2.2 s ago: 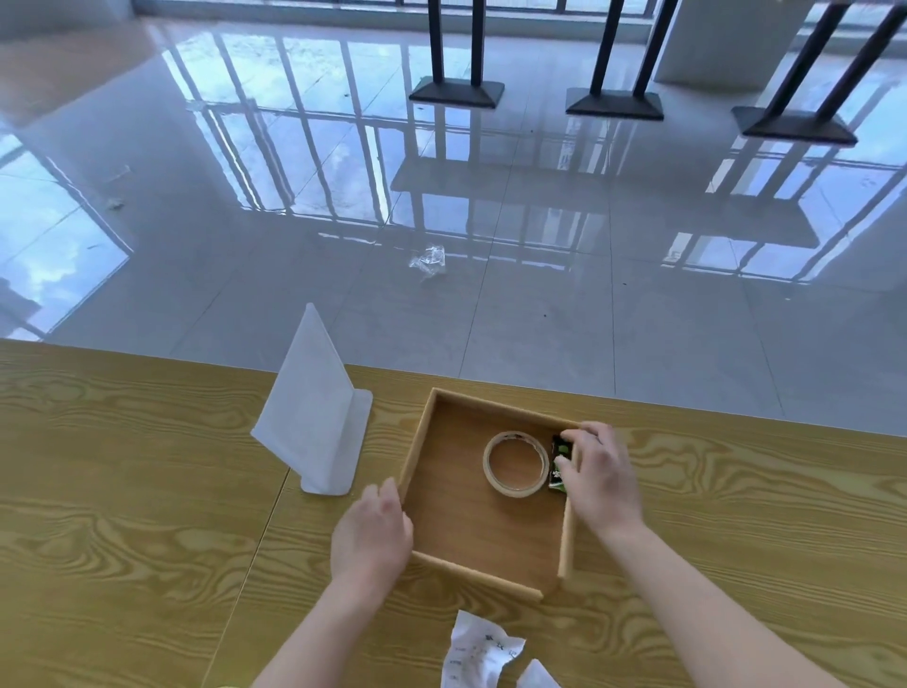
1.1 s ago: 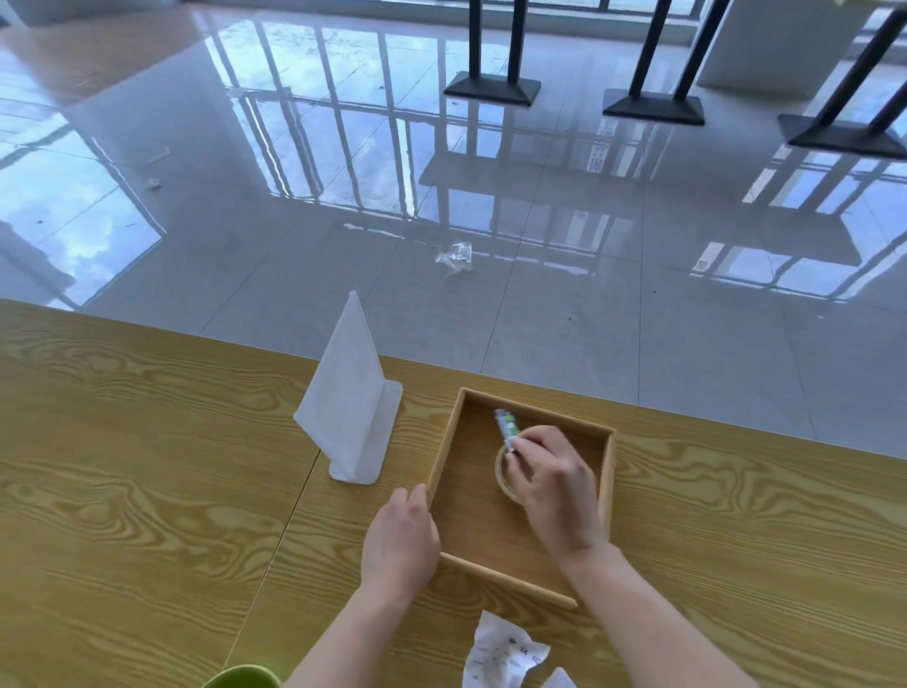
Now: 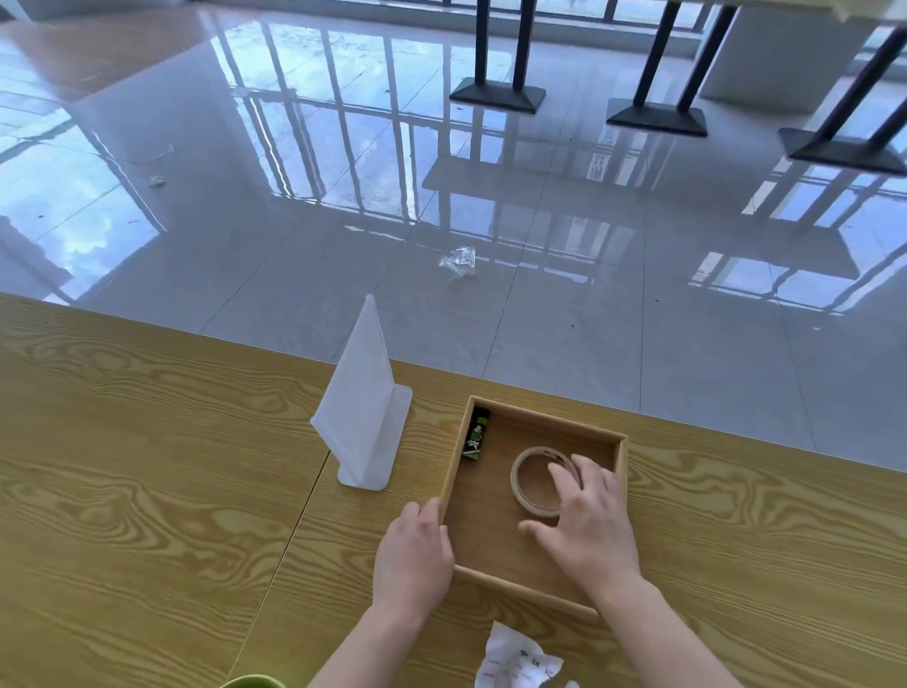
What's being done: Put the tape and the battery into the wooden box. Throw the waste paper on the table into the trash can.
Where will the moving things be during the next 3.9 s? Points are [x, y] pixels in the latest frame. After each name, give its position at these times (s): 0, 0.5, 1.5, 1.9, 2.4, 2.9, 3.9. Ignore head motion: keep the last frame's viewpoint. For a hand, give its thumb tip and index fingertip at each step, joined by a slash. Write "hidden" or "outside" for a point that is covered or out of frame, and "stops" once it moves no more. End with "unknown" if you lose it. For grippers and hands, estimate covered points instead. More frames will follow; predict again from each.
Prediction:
roll of tape: [544, 482] [510, 446] [469, 425] stops
wooden box: [533, 504] [532, 501] [501, 476] [485, 468] [485, 474] [484, 474] [482, 458]
left hand: [443, 516]/[436, 486] [442, 519]/[440, 501] [408, 518]/[401, 493] [391, 510]/[386, 488] [389, 509]/[378, 491] [349, 458]/[353, 475] [461, 659]/[455, 594]
right hand: [523, 524]/[552, 470] [516, 482]/[520, 447] [583, 481]/[589, 458] [566, 473]/[571, 452] [567, 482]/[568, 466] [566, 483]/[573, 457] [605, 590]/[608, 561]

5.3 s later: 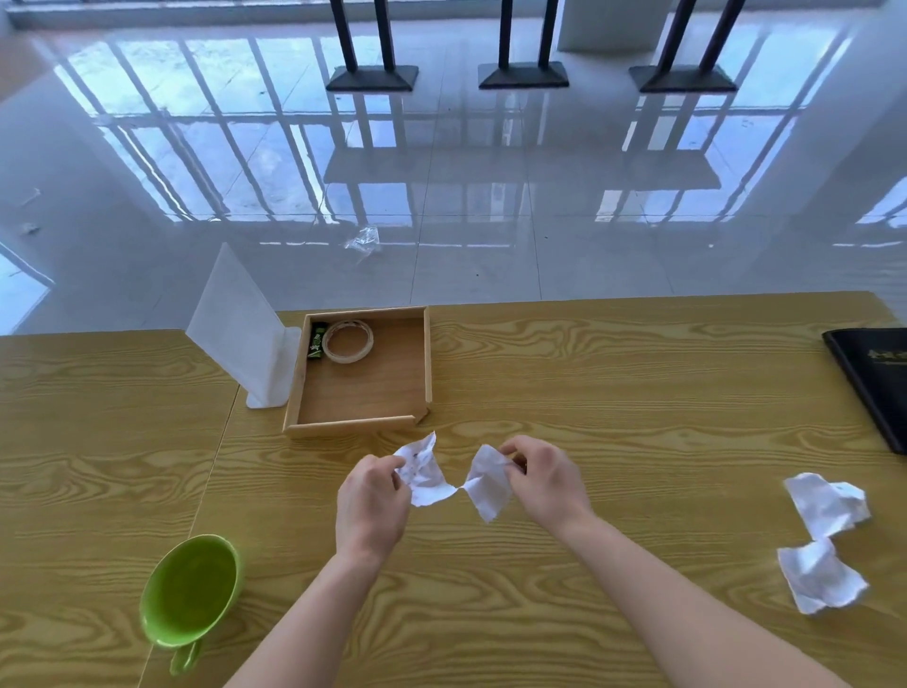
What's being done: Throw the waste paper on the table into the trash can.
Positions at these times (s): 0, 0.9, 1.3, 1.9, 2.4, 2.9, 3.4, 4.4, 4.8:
crumpled white paper with print: [422, 472] [600, 495] [790, 637] outside outside outside stops
crumpled white paper: [488, 481] [712, 564] outside outside outside outside stops
left hand: [393, 481]/[400, 456] [584, 509]/[602, 486] [854, 687]/[884, 668] outside outside outside outside outside outside
right hand: [512, 464]/[500, 452] [794, 598]/[781, 571] outside outside outside outside outside outside outside

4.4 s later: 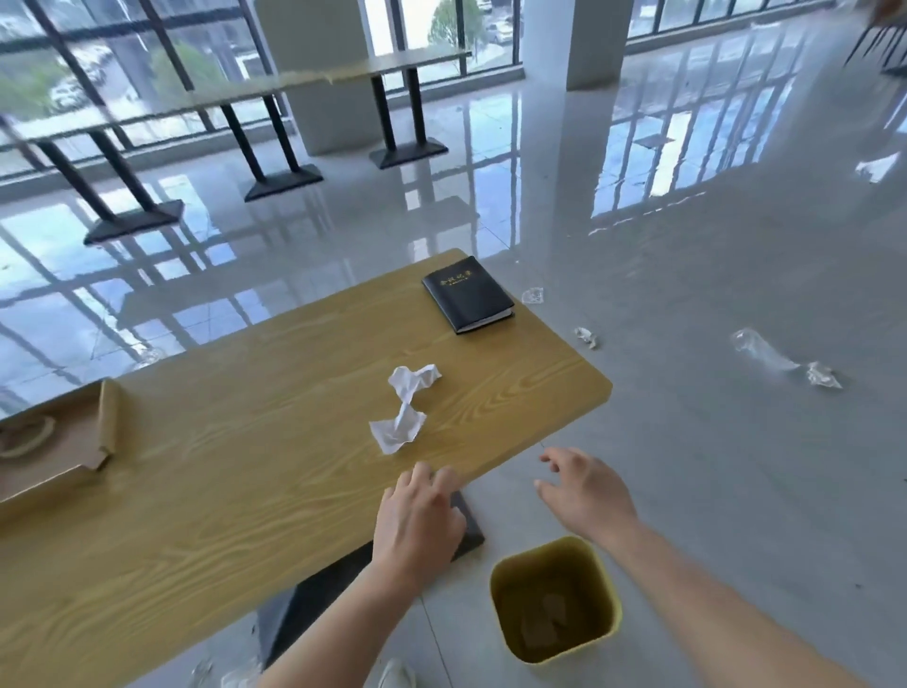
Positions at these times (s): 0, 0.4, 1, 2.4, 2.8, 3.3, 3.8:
crumpled white paper: [397, 430] [397, 430] [402, 430] [403, 409] [457, 421] [529, 510] [520, 600]
crumpled white paper: [412, 380] [412, 380] [415, 386] [457, 402] [502, 427] [582, 506] [587, 599]
left hand: [454, 500]/[456, 474] [380, 462]/[378, 439] [377, 420]/[369, 418] [366, 399]/[376, 389] [419, 411]/[432, 404] [499, 497]/[509, 491] [495, 583]/[506, 585]
right hand: [537, 477]/[540, 450] [467, 437]/[470, 416] [418, 372]/[424, 364] [459, 380]/[460, 384] [509, 411]/[509, 416] [594, 490]/[598, 501] [602, 587]/[603, 597]

